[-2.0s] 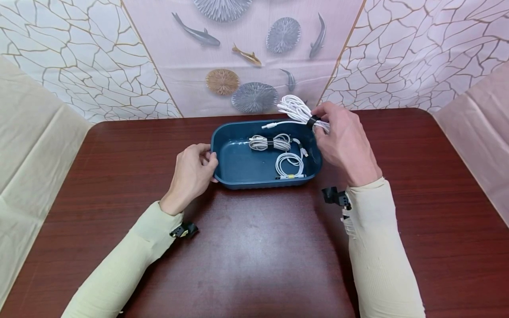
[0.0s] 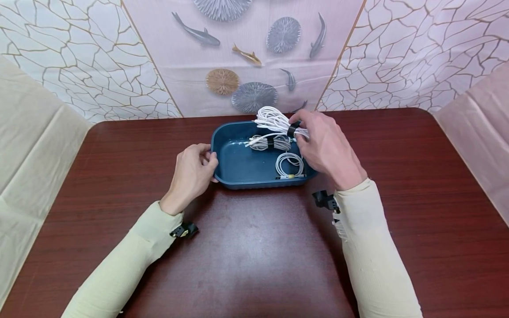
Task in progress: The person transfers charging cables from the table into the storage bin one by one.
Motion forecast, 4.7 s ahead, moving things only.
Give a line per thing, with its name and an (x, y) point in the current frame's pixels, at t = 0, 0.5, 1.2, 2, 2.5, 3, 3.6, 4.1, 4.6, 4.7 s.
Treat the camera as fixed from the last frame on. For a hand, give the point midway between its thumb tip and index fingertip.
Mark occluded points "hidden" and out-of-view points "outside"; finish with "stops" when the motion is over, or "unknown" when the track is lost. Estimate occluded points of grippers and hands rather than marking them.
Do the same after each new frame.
large white cable bundle with black strap: (279, 125) (275, 127) (267, 132) (259, 137) (255, 140) (253, 144) (249, 149) (248, 152) (247, 155) (247, 156)
right hand: (300, 128) (296, 130) (288, 135) (279, 139) (276, 143) (272, 145) (269, 150) (267, 152) stops

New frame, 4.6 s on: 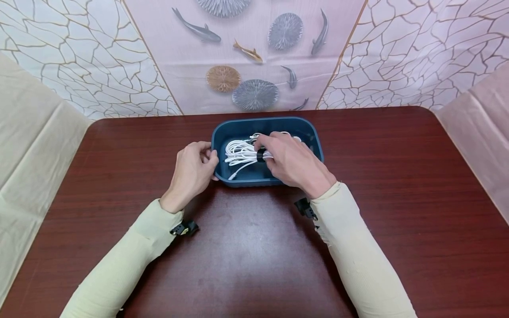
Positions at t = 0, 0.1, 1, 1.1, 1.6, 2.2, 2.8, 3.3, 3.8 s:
right hand: (267, 153) (267, 153) (269, 158) stops

